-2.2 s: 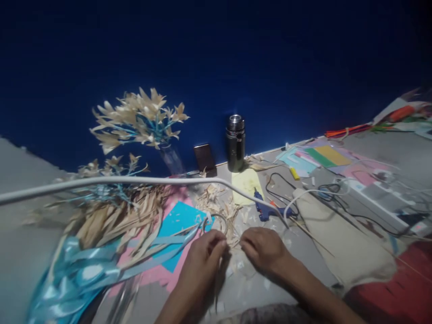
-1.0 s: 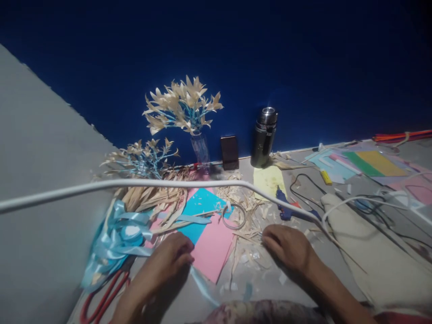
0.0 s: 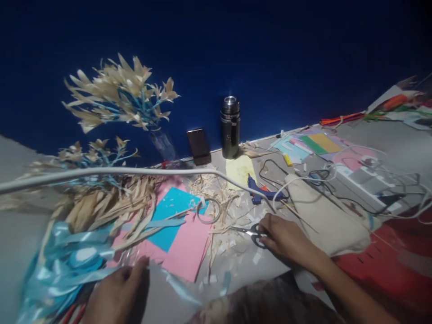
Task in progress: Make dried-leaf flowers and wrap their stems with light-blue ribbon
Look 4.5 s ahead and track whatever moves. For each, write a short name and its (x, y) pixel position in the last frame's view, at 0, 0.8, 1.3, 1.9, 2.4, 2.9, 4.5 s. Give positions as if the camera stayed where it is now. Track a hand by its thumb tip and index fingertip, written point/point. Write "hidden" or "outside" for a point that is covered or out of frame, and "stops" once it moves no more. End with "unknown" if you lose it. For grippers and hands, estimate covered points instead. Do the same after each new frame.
black-handled scissors: (252, 233) (207, 251) (177, 265) (182, 261) (202, 242) (202, 242) (196, 240)
light-blue ribbon strip: (174, 283) (159, 261) (152, 255) (157, 251) (167, 258) (162, 233) (167, 240)
dried-leaf flower on a stem: hidden (196, 235) (168, 247) (176, 247) (194, 226) (193, 226) (202, 246)
left hand: (143, 264)/(136, 282) (120, 232)/(126, 222) (108, 231)/(128, 219) (108, 232)/(128, 219) (146, 249)/(152, 254) (165, 219)/(167, 231) (160, 236)/(159, 262)
right hand: (265, 238)/(262, 233) (206, 255)/(201, 277) (170, 259)/(170, 296) (179, 263)/(178, 287) (202, 247)/(199, 265) (202, 258)/(199, 270) (213, 233)/(184, 277)

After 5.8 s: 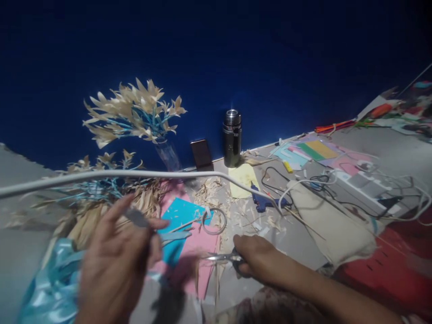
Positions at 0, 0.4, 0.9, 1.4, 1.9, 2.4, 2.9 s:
light-blue ribbon strip: hidden (204, 215) (227, 230) (237, 215) (231, 226) (231, 205) (228, 212)
blue hot glue gun: (263, 201) (263, 201) (263, 201) (263, 201) (263, 201) (260, 196) (268, 187)
right hand: (244, 271)/(237, 256) (233, 257)/(229, 250) (238, 197)/(243, 207) (240, 197)/(244, 206) (272, 204)/(262, 196) (269, 202)/(263, 195) (273, 192)/(268, 192)

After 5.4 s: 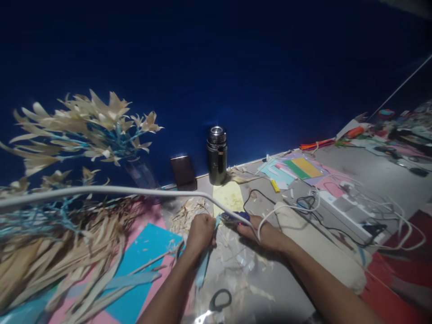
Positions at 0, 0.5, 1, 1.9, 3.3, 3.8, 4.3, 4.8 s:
light-blue ribbon strip: (205, 261) (205, 256) (207, 253) (187, 238) (194, 252) (192, 260) (193, 256) (193, 256)
blue hot glue gun: (237, 218) (234, 222) (239, 223) (250, 224) stops
dried-leaf flower on a stem: (235, 255) (235, 255) (235, 255) (230, 236) (185, 206) (179, 214) stops
left hand: (215, 221)/(215, 228) (213, 222)/(216, 228) (216, 221)/(215, 229) (194, 220)/(189, 224) (192, 231)/(188, 225) (188, 226)/(185, 229) (191, 229)/(187, 228) (192, 227)/(186, 228)

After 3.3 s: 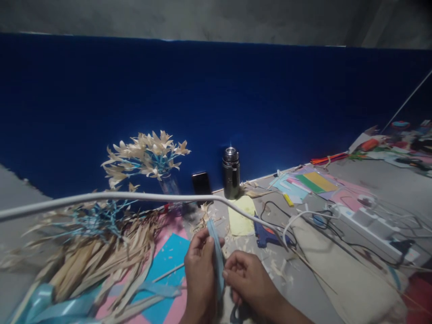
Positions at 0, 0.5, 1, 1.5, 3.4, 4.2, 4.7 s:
light-blue ribbon strip: (217, 255) (215, 261) (216, 259) (216, 259) (218, 265) (229, 256) (228, 257)
blue hot glue gun: (266, 234) (266, 234) (266, 234) (266, 234) (264, 234) (250, 251) (248, 248)
dried-leaf flower on a stem: (207, 216) (201, 222) (203, 220) (202, 221) (210, 221) (222, 219) (221, 218)
left hand: (215, 235)/(210, 232) (211, 231)/(209, 233) (214, 233)/(210, 233) (214, 233)/(209, 234) (220, 232)/(212, 230) (231, 234)/(224, 230) (230, 234)/(223, 230)
right hand: (220, 275)/(226, 275) (224, 286)/(229, 286) (226, 285)/(227, 288) (231, 278)/(229, 286) (275, 239)/(267, 232) (264, 268)/(245, 256) (261, 264)/(245, 254)

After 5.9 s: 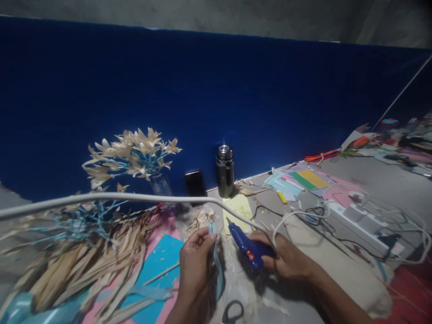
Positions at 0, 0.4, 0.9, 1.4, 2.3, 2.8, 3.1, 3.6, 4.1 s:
light-blue ribbon strip: (217, 259) (222, 256) (232, 265) (232, 248) (234, 248) (236, 252) (234, 258) (236, 265) (235, 244)
dried-leaf flower on a stem: (210, 218) (219, 218) (234, 225) (235, 226) stops
left hand: (219, 232)/(212, 230) (226, 237)/(219, 232) (240, 244)/(232, 239) (238, 244)/(231, 239) (239, 246)/(232, 242) (242, 247)/(236, 244) (240, 244)/(234, 240) (242, 248)/(238, 241) (237, 245)/(236, 244)
right hand: (260, 261)/(244, 245) (260, 253)/(250, 240) (245, 213)/(245, 213) (238, 227)/(240, 233) (237, 229)/(242, 237) (238, 230)/(241, 235) (240, 226)/(239, 236) (237, 235)/(239, 238) (236, 235)/(239, 241)

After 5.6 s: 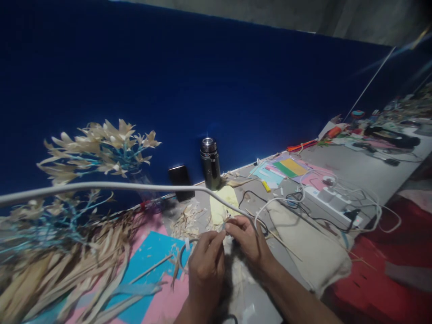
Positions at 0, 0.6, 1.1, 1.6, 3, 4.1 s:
light-blue ribbon strip: (223, 230) (217, 260) (216, 263) (218, 264) (212, 266) (219, 279)
dried-leaf flower on a stem: (225, 221) (216, 224) (211, 223) (213, 222) (207, 222) (210, 230)
left hand: (219, 242)/(231, 233) (219, 231)/(216, 239) (216, 230)/(212, 238) (219, 233)/(214, 240) (212, 234)/(207, 237) (212, 238)/(208, 240)
right hand: (224, 225)/(226, 231) (221, 228)/(218, 232) (225, 228)/(223, 232) (226, 219)/(225, 230) (228, 222)/(238, 240) (214, 234)/(214, 240)

